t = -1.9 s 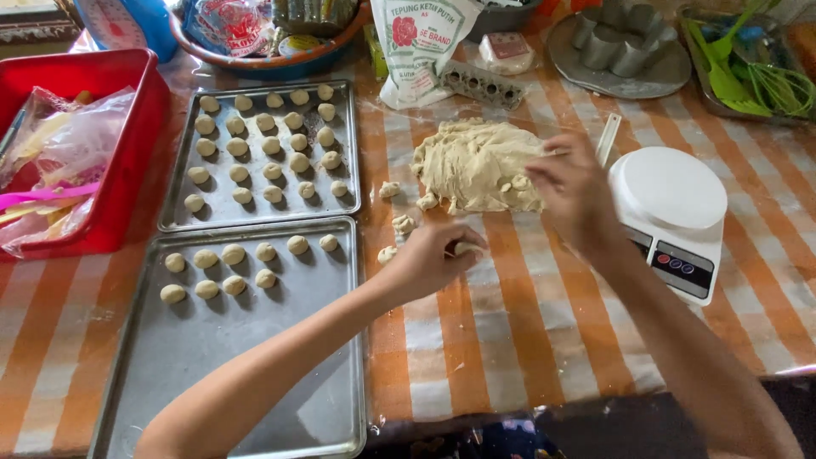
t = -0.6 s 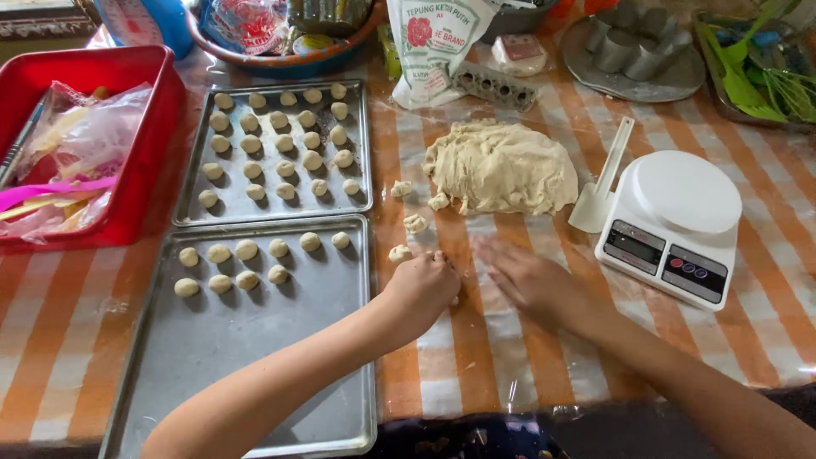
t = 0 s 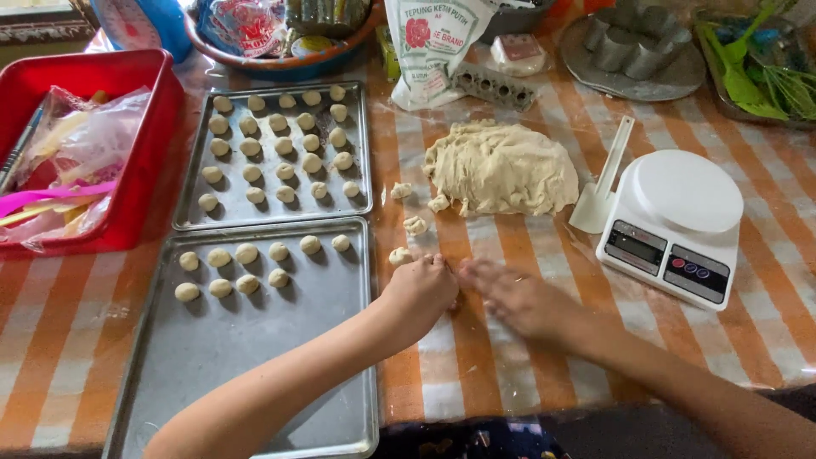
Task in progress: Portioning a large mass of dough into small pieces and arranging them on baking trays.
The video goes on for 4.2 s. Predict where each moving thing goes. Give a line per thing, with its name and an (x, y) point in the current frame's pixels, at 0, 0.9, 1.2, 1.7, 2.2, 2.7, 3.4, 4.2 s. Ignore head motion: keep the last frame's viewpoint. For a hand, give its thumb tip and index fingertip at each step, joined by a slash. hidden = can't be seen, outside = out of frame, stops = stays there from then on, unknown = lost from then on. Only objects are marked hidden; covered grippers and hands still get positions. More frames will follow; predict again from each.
left hand: (434, 283)/(434, 266) (433, 285)/(438, 265) (442, 287)/(440, 277) (508, 311)/(499, 260) (380, 267)/(402, 250) (308, 280)/(314, 274) (432, 262)/(440, 254) (448, 308)/(446, 283)
right hand: (483, 306)/(459, 273) (493, 269)/(468, 237) (488, 299)/(464, 265) (547, 225)/(518, 200) (537, 237)/(511, 229) (529, 243)/(506, 237) (518, 240)/(501, 230) (477, 295)/(463, 259)

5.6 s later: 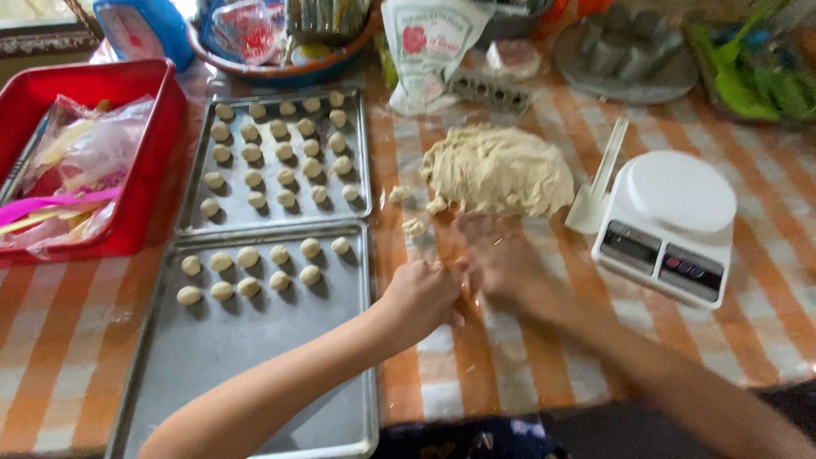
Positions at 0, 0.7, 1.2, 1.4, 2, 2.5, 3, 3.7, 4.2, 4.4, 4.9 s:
left hand: (465, 331)/(449, 280) (458, 329)/(435, 296) (454, 327)/(435, 293) (457, 329)/(434, 285) (460, 330)/(442, 289) (455, 330)/(438, 305) (461, 345)/(443, 265) (441, 339)/(430, 291) stops
right hand: (472, 282)/(461, 251) (472, 253)/(454, 218) (449, 258)/(435, 228) (472, 269)/(465, 240) (449, 278)/(441, 239) (453, 289)/(433, 261) (480, 292)/(441, 252) (479, 281)/(465, 255) (463, 289)/(452, 253) (478, 287)/(466, 256) (445, 272)/(447, 221)

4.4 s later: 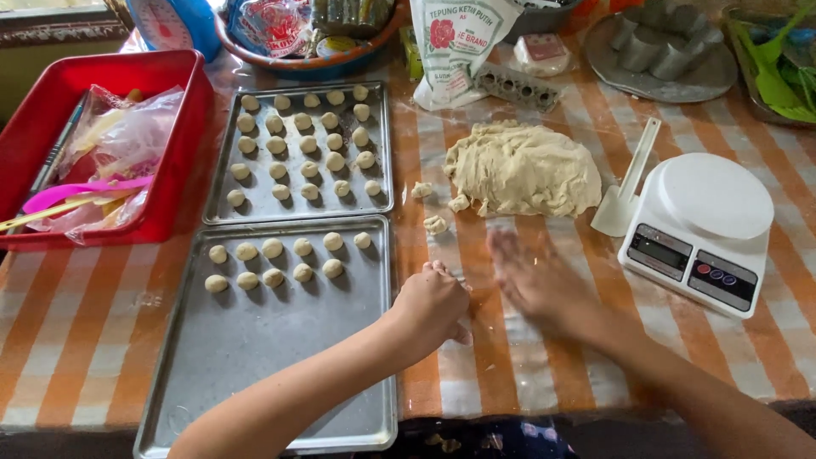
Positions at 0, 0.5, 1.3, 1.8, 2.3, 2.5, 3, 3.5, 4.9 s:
small dough ball: (435, 224) (435, 224) (435, 224) (435, 224) (435, 224) (435, 224) (435, 224) (435, 224) (495, 265)
left hand: (463, 338)/(445, 288) (463, 340)/(444, 288) (460, 340)/(443, 283) (460, 337)/(443, 284) (512, 303)/(505, 277) (515, 290)/(516, 276) (472, 234)/(475, 238) (364, 280)/(365, 266) (463, 297)/(456, 267)
right hand: (498, 286)/(487, 255) (467, 270)/(469, 218) (462, 249)/(461, 207) (462, 256)/(455, 228) (564, 211)/(553, 170) (534, 229)/(527, 199) (524, 236)/(512, 220) (518, 241)/(506, 231) (500, 277)/(485, 260)

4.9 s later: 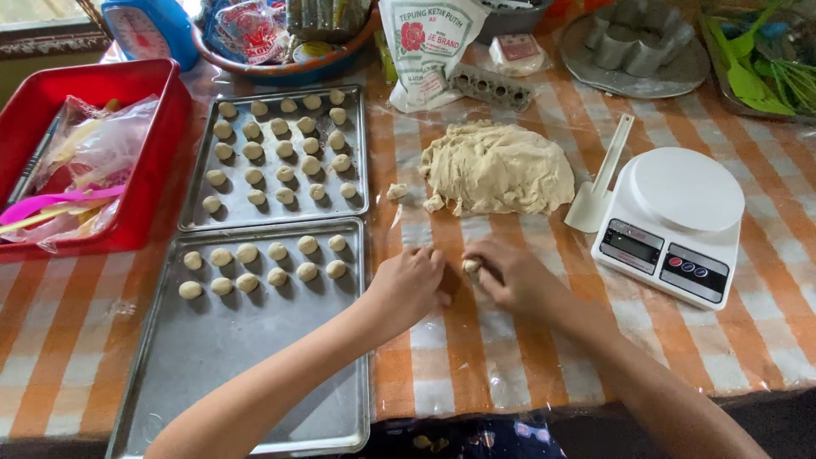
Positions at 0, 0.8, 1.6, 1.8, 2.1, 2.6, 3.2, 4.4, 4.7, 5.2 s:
left hand: (440, 298)/(432, 268) (431, 320)/(421, 275) (438, 327)/(419, 286) (439, 321)/(421, 286) (439, 318)/(420, 285) (441, 307)/(425, 284) (438, 314)/(421, 288) (439, 325)/(419, 290) (445, 324)/(432, 289) (443, 328)/(426, 281)
right hand: (471, 277)/(456, 260) (448, 290)/(434, 271) (455, 302)/(439, 279) (468, 275)/(455, 252) (450, 305)/(435, 280) (457, 303)/(443, 273) (468, 286)/(454, 251) (460, 277)/(450, 243) (434, 276)/(414, 245) (441, 284)/(428, 253)

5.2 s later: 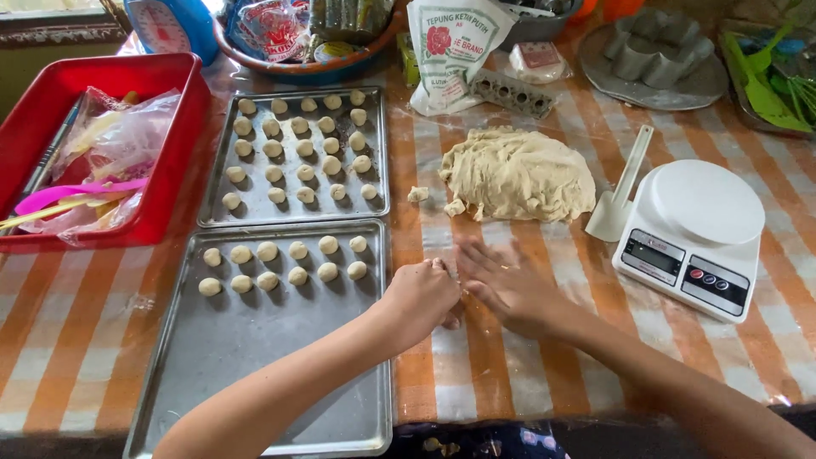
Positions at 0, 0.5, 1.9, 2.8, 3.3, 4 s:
small dough ball: hidden hidden (486, 274) (194, 312) (203, 318) (208, 317)
left hand: (464, 329)/(446, 282) (463, 318)/(448, 283) (471, 300)/(472, 266) (202, 321)/(207, 300) (207, 328)/(208, 312) (244, 313)/(220, 283)
right hand: (467, 286)/(453, 254) (470, 276)/(456, 241) (534, 202)/(520, 175) (527, 209)/(514, 186) (521, 214)/(509, 190) (523, 219)/(508, 189)

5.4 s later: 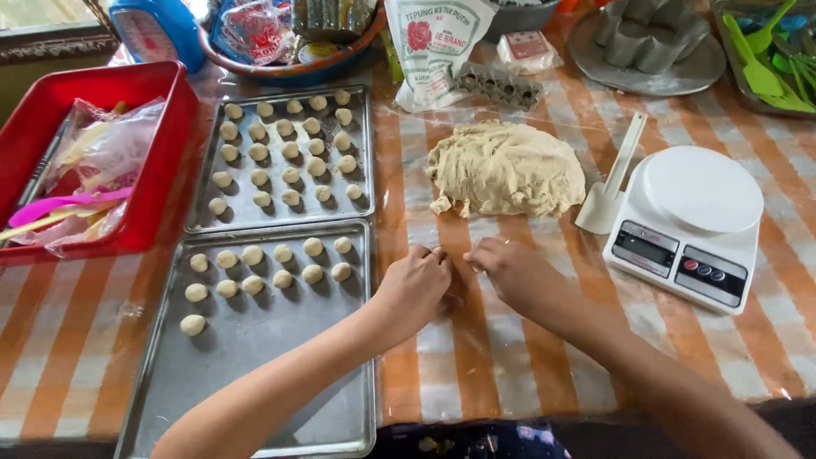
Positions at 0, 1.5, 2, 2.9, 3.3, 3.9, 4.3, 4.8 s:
left hand: (435, 287)/(442, 271) (430, 335)/(431, 250) (429, 333)/(432, 253) (429, 337)/(428, 256) (429, 335)/(425, 265) (430, 335)/(427, 262) (428, 335)/(428, 262) (433, 282)/(444, 269)
right hand: (483, 269)/(465, 262) (475, 288)/(467, 250) (463, 292)/(450, 269) (448, 293)/(446, 239) (431, 273)/(426, 233) (455, 279)/(438, 242) (453, 287)/(438, 249) (519, 225)/(501, 190)

